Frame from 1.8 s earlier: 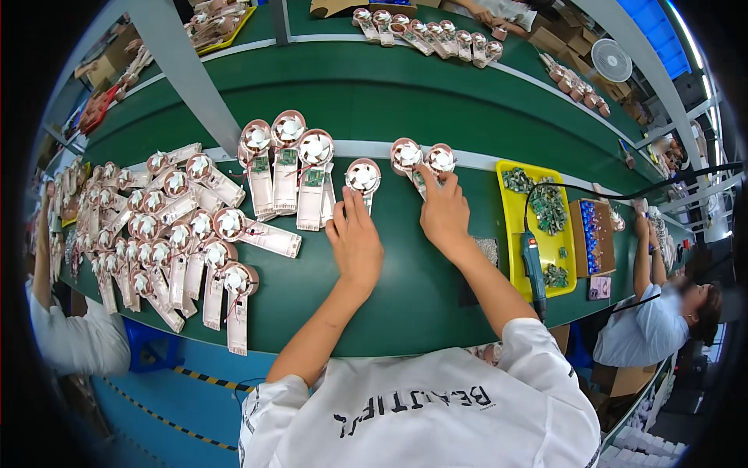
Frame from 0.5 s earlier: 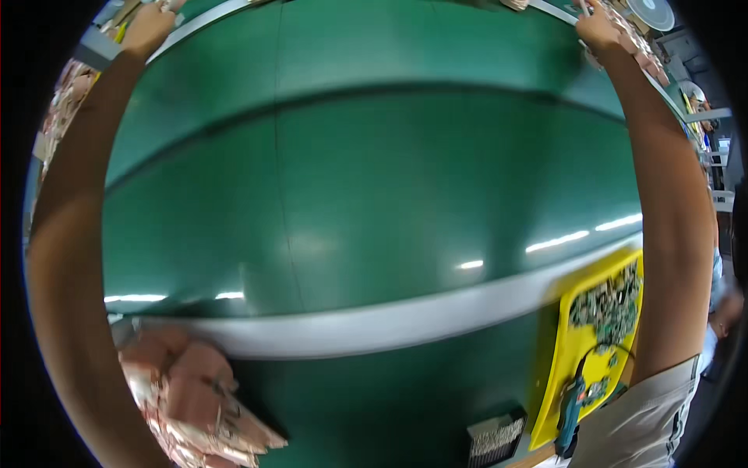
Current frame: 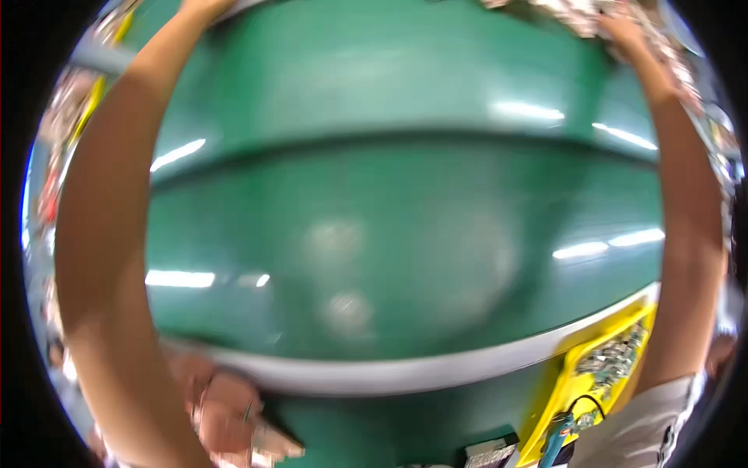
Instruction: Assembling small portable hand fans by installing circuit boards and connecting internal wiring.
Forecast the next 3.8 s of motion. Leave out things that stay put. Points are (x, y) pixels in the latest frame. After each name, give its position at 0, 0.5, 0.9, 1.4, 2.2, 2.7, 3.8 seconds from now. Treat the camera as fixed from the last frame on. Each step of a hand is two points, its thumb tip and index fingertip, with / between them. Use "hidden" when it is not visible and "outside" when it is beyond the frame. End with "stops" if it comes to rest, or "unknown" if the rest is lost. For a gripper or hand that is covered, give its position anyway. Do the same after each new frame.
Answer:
pair of pink hand fan assemblies: (193, 386) (193, 386) (193, 386) (180, 381) (181, 361) (188, 358) (188, 406)
pink hand fan assembly: (234, 424) (234, 424) (234, 424) (244, 387) (243, 372) (258, 388) (330, 413)

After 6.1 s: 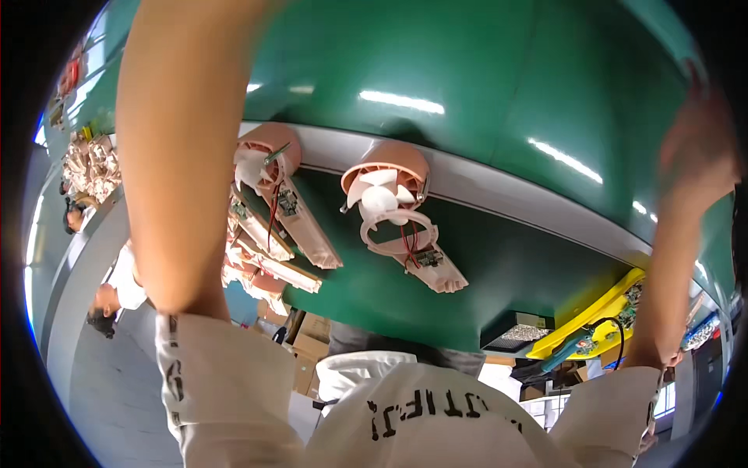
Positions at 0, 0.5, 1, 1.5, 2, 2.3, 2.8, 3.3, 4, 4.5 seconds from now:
pink hand fan assembly: (400, 216) (420, 212) (438, 221) (442, 219) (445, 211) (451, 209) (467, 205) (456, 196) (452, 195) (446, 192)
pair of pink hand fan assemblies: (267, 201) (267, 201) (267, 201) (267, 201) (267, 201) (267, 201) (267, 201) (277, 184) (274, 169) (273, 159)

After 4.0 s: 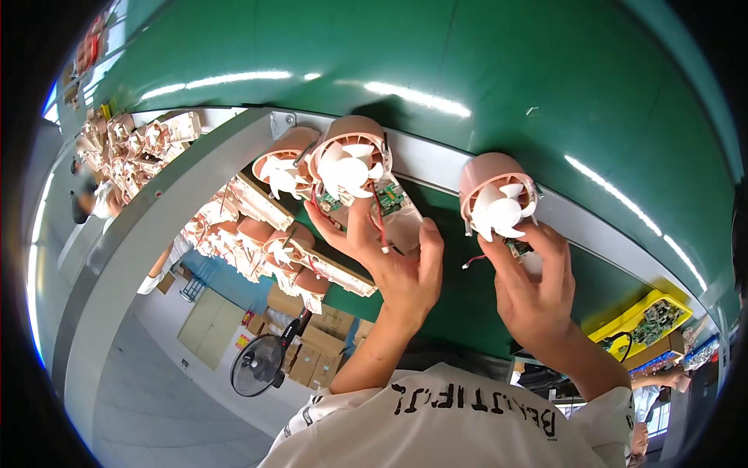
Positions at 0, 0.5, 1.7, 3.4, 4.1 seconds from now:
pink hand fan assembly: (505, 216) (499, 212) (649, 201) (677, 177) hidden
pair of pink hand fan assemblies: (333, 181) (329, 170) (326, 100) (324, 115) hidden
left hand: (427, 224)/(358, 194) (378, 209)/(352, 188) (359, 166)/(335, 144) (310, 161)/(296, 138) unknown
right hand: (498, 252)/(488, 234) (505, 252)/(504, 238) (627, 252)/(647, 234) (667, 226)/(685, 208) unknown

